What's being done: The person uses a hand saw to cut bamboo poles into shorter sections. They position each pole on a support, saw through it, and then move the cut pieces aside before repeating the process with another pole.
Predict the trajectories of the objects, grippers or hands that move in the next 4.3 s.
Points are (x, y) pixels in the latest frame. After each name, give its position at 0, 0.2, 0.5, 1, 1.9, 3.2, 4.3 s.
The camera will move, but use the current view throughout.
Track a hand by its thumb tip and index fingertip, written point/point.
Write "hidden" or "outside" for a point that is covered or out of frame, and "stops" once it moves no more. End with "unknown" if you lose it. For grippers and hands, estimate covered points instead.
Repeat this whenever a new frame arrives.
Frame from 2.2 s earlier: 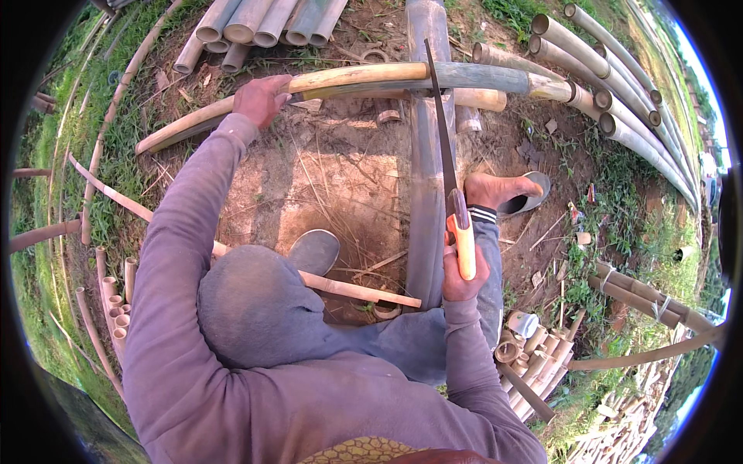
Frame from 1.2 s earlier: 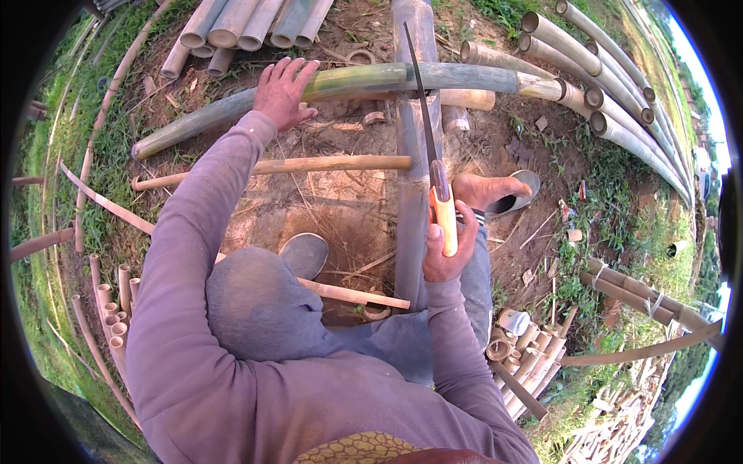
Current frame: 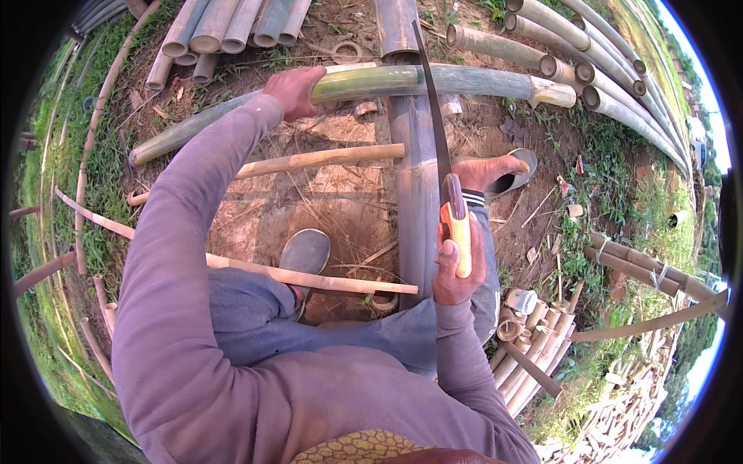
hand saw with orange handle: (445, 168) (446, 201) (452, 201) (457, 184) (453, 250) (455, 155) (452, 170)
long green bamboo pole: (327, 87) (330, 106) (337, 107) (329, 113) (330, 110) (332, 104) (329, 99)
left hand: (311, 107)/(322, 76) (316, 125)/(329, 92) (332, 128)/(335, 98) (339, 129)/(340, 103) (338, 126)/(336, 102) (377, 118)/(376, 94) (374, 114)/(376, 83)
right hand: (448, 242)/(468, 217) (444, 275)/(466, 249) (448, 273)/(472, 250) (460, 247)/(480, 225) (451, 314)/(473, 289) (452, 232)/(478, 211) (453, 244)/(474, 223)

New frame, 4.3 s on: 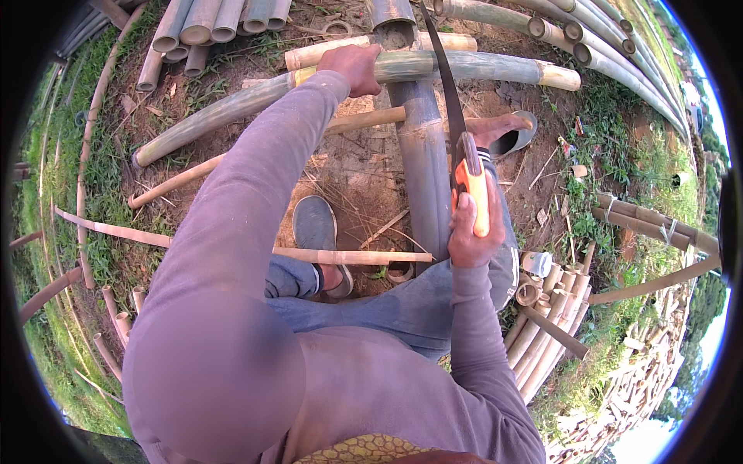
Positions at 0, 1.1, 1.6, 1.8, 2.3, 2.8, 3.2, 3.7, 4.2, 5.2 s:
hand saw with orange handle: (457, 125) (468, 190) (467, 179) (461, 131) (461, 133) (460, 98) (467, 169) (464, 179) (464, 173) (461, 118)
left hand: (372, 83)/(370, 55) (379, 86)/(378, 62) (377, 83)/(378, 54) (382, 89)/(385, 59) (382, 89)/(385, 58) (390, 92)/(383, 61) (386, 87)/(385, 58) (386, 86)/(386, 56) (385, 83)/(388, 53) (388, 85)/(389, 63)
right hand: (466, 198)/(485, 177) (471, 260)/(493, 235) (472, 252)/(493, 226) (469, 195)/(487, 176) (466, 197)/(485, 177) (465, 160)/(487, 138) (467, 233)/(488, 209) (465, 241)/(487, 216) (465, 233)/(488, 209) (472, 178)/(491, 158)

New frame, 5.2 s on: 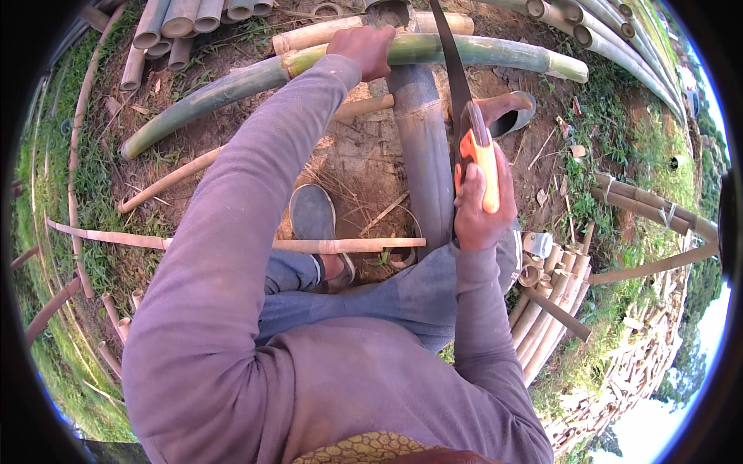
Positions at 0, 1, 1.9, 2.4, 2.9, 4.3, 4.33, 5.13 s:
hand saw with orange handle: (461, 99) (454, 68) (523, 140) stops
long green bamboo pole: (318, 58) (307, 50) (309, 62) (282, 65) (320, 55) (528, 413) (528, 408) (537, 349)
short green bamboo offcut with pale end: hidden hidden (495, 55) (487, 104) (426, 187) hidden hidden hidden
left hand: (382, 66)/(382, 44) (378, 64)/(379, 35) (371, 68)/(363, 40) (369, 68)/(361, 40) (301, 79)/(310, 28) (383, 70)/(425, 26) (318, 42)/(349, 2) (143, 133)/(139, 118)
right hand: (475, 161)/(494, 140) (468, 137)/(485, 117) (508, 111)/(536, 92) (499, 142)/(514, 127) (465, 175)/(440, 166) (555, 406)/(552, 402) (548, 400)/(546, 398) (528, 341)/(544, 343)

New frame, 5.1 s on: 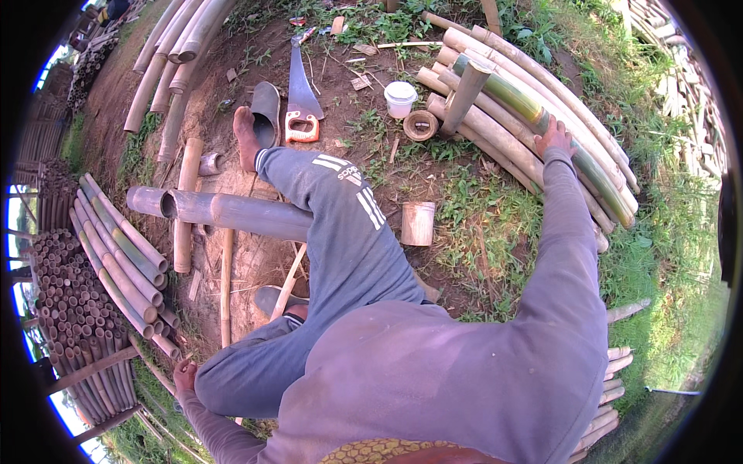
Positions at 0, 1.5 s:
long green bamboo pole: (550, 130) (526, 120)
left hand: (191, 362)/(185, 360) (202, 412)/(203, 395)
right hand: (539, 138)/(553, 117) (393, 108)/(400, 76)

